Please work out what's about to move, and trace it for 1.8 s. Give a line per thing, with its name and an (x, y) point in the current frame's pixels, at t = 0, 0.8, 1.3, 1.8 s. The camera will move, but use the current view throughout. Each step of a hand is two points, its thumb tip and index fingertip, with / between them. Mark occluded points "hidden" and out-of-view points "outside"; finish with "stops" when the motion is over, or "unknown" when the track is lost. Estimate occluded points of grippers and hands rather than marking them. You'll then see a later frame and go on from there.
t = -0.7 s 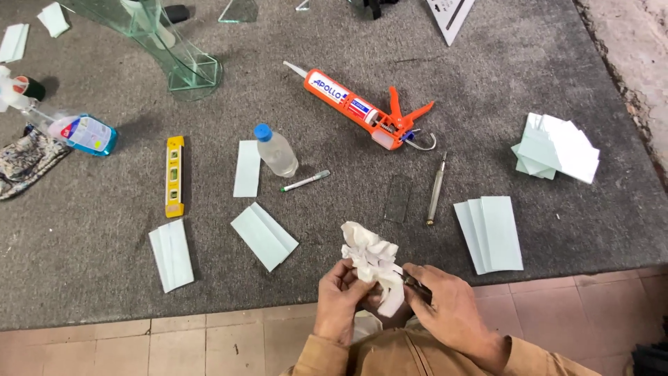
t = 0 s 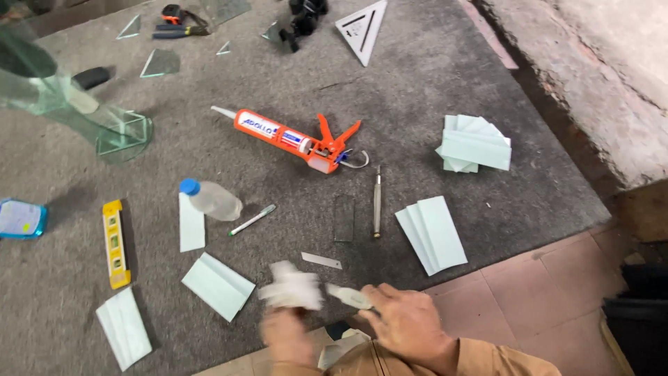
crumpled white tissue: (291, 287) (320, 288) (205, 373) (38, 326)
silver utility knife: (355, 299) (486, 219) (503, 218) hidden
left hand: (282, 305)/(282, 295) (326, 311)/(324, 309) outside (69, 329)/(41, 341)
right hand: (369, 314)/(367, 291) (492, 236)/(499, 217) (425, 256)/(463, 221) (469, 271)/(483, 237)

